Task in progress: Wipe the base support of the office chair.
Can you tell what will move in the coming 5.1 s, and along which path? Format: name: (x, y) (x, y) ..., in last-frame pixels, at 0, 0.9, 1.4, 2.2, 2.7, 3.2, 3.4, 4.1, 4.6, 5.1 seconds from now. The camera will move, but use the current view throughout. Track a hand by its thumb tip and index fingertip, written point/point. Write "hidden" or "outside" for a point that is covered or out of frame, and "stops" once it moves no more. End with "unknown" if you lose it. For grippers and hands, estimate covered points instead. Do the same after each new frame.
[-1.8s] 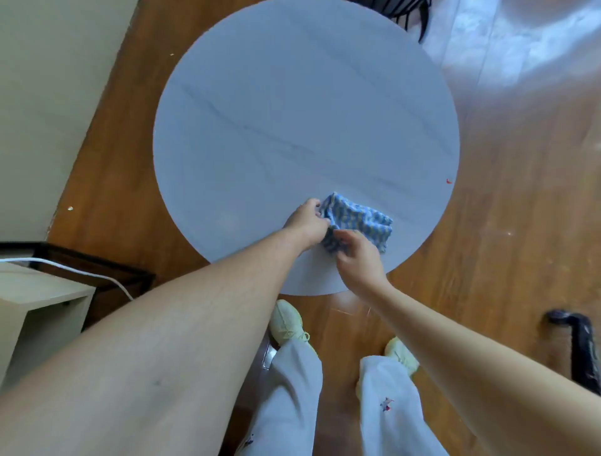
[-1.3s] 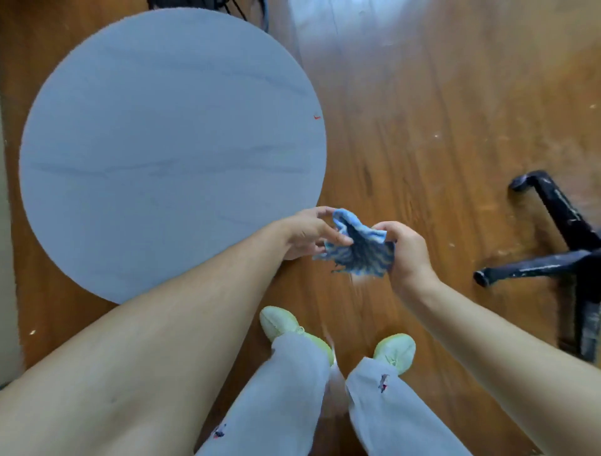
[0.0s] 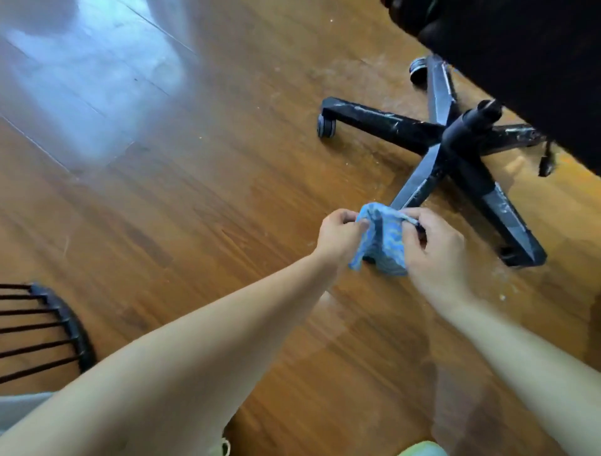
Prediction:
blue and white patterned rag: (383, 237) (397, 196) (479, 195) (458, 173) (453, 169) (453, 175) (448, 182) (431, 205) (423, 213) (431, 205)
left hand: (362, 227)/(362, 227) (420, 168)/(420, 171) (383, 208)/(388, 208) (382, 216)/(378, 236) (380, 220)/(374, 235) (378, 224)/(376, 241) (378, 225)/(379, 242) (379, 227)/(389, 222) (381, 227)/(389, 222) (372, 235)/(379, 241)
right hand: (409, 226)/(396, 219) (406, 201)/(407, 187) (497, 180)/(520, 172) (444, 192)/(445, 179) (453, 182)/(446, 175) (450, 199)/(445, 185) (439, 207)/(440, 186) (420, 233)/(428, 211) (415, 246)/(420, 217) (426, 236)/(424, 212)

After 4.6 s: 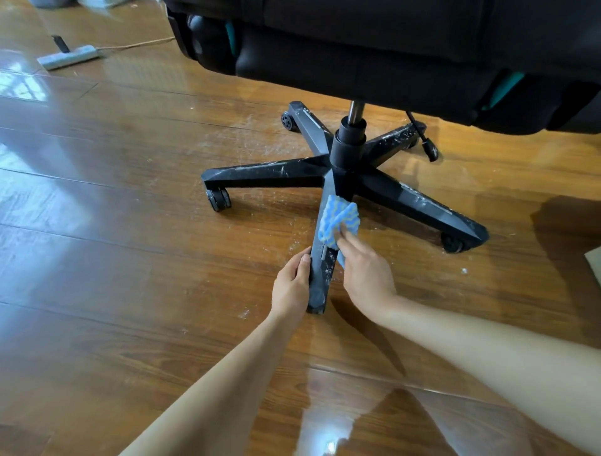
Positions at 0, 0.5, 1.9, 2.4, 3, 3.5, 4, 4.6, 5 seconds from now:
blue and white patterned rag: (338, 221) (341, 210) (322, 278) (319, 280) (316, 286) (327, 230) (329, 175) (331, 172) (325, 199)
left hand: (304, 255)/(312, 247) (301, 269)/(312, 272) (296, 292)/(309, 281) (279, 289)/(291, 270) (275, 284)/(285, 265) (289, 275)/(299, 255) (299, 264)/(305, 249) (318, 245)/(312, 238) (321, 247)/(313, 241)
right hand: (350, 259)/(338, 227) (353, 242)/(339, 220) (335, 314)/(322, 287) (338, 310)/(317, 287) (341, 310)/(316, 301) (332, 260)/(313, 248) (338, 188)/(323, 178) (342, 188)/(327, 180) (338, 211)/(320, 202)

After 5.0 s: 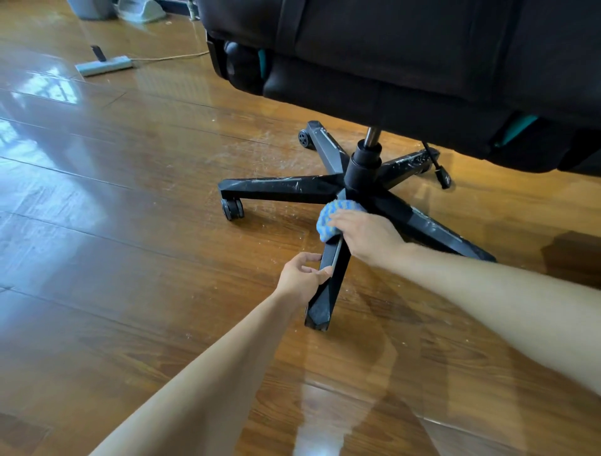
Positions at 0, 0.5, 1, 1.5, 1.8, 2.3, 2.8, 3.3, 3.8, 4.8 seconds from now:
blue and white patterned rag: (337, 217) (334, 219) (326, 232) (322, 274) (337, 232) (348, 242) (369, 212) (351, 193) (344, 234) (336, 254)
black wheeled office chair: (371, 140) (371, 140) (371, 140) (371, 140) (371, 140) (371, 140) (371, 140) (371, 140) (371, 140) (350, 153)
left hand: (330, 264)/(323, 257) (330, 263)/(309, 257) (328, 267)/(290, 252) (278, 276)/(286, 257) (298, 269)/(304, 256) (326, 247)/(326, 240) (328, 245)/(322, 237) (328, 247)/(323, 239) (338, 256)/(333, 246) (259, 272)/(264, 235)
right hand: (349, 229)/(332, 219) (328, 249)/(323, 250) (321, 268)/(319, 267) (333, 306)/(308, 305) (354, 254)/(333, 246) (350, 274)/(349, 248) (370, 226)/(367, 223) (348, 211)/(343, 195) (360, 249)/(349, 242) (337, 229)/(335, 237)

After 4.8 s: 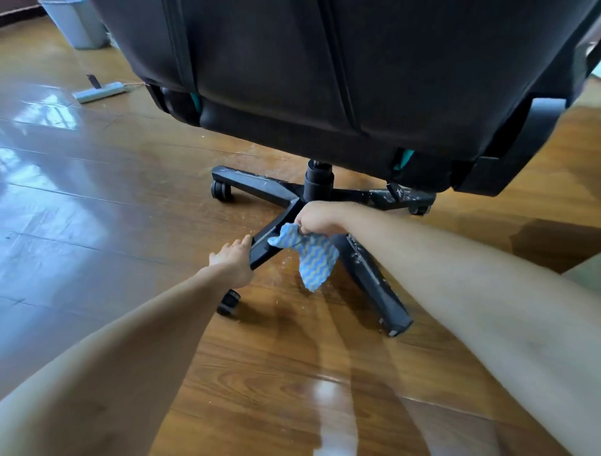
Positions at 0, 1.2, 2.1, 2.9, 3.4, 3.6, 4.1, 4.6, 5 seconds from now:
blue and white patterned rag: (310, 252) (322, 189) (316, 183) (296, 213) (302, 235) (309, 217) (309, 233) (313, 266) (309, 226)
black wheeled office chair: (320, 162) (308, 163) (304, 160) stops
left hand: (244, 273)/(248, 240) (258, 261)/(250, 213) (293, 248)/(292, 240) (293, 249)/(294, 241) (295, 253)/(297, 241) (295, 258)/(291, 245) (296, 257)/(293, 244) (296, 257)/(293, 246) (298, 258)/(292, 249)
right hand: (309, 229)/(308, 237) (343, 172)/(347, 165) (334, 168)/(335, 162) (307, 220)/(294, 214) (322, 248)/(306, 235) (322, 222)/(310, 214) (329, 247)/(313, 234) (335, 289)/(318, 273) (326, 242)/(313, 227)

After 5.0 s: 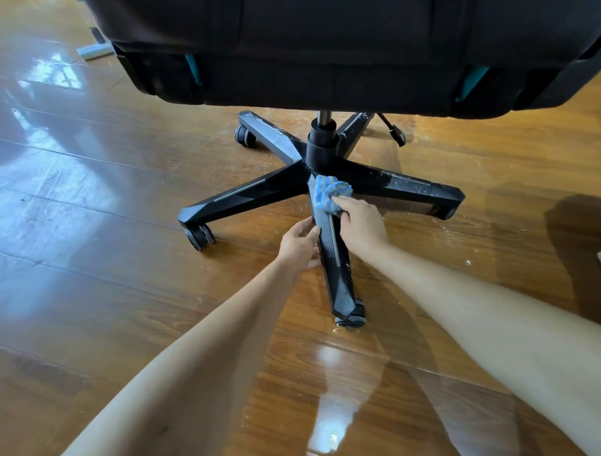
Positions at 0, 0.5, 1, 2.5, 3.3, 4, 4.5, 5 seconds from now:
blue and white patterned rag: (331, 194) (330, 208) (340, 261) (337, 267) (326, 227) (324, 211) (323, 229) (321, 217)
left hand: (317, 227)/(311, 218) (318, 233)/(312, 222) (319, 243)/(318, 235) (321, 246)/(322, 241) (293, 240)/(309, 251) (296, 243)/(302, 241) (286, 247)/(292, 240) (291, 242)/(299, 238)
right hand: (349, 211)/(335, 195) (345, 230)/(334, 211) (359, 288)/(343, 268) (356, 295)/(334, 275) (313, 253)/(309, 243) (313, 245)/(312, 243) (318, 268)/(319, 263) (314, 253)/(314, 251)

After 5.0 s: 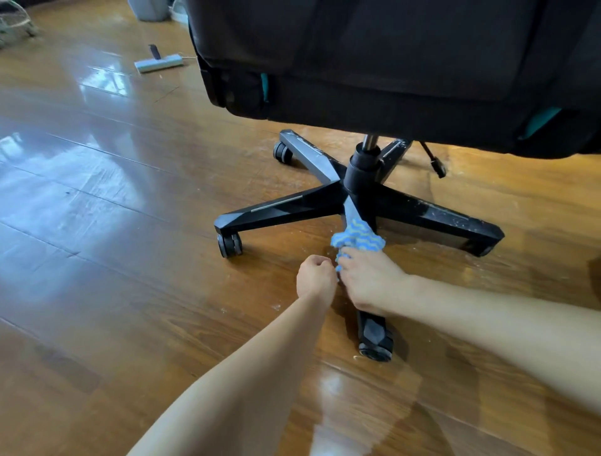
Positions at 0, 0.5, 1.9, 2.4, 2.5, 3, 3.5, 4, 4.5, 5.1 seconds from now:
blue and white patterned rag: (356, 241) (354, 222) (372, 275) (370, 303) (368, 281) (378, 274) (362, 217) (367, 317) (410, 261) (381, 250)
left hand: (322, 263)/(330, 259) (325, 266)/(332, 263) (331, 259)/(333, 254) (344, 254)/(348, 247) (345, 253)/(350, 249) (349, 242)/(352, 246) (345, 242)/(353, 246) (348, 255)/(366, 259) (368, 258)/(359, 248) (385, 281)/(357, 260)
right hand: (347, 277)/(345, 274) (346, 254)/(342, 241) (374, 297)/(364, 284) (386, 311)/(380, 305) (387, 284)/(379, 278) (381, 287)/(380, 274) (370, 218)/(378, 206) (372, 352)/(368, 321) (426, 265)/(419, 253) (400, 253)/(388, 245)

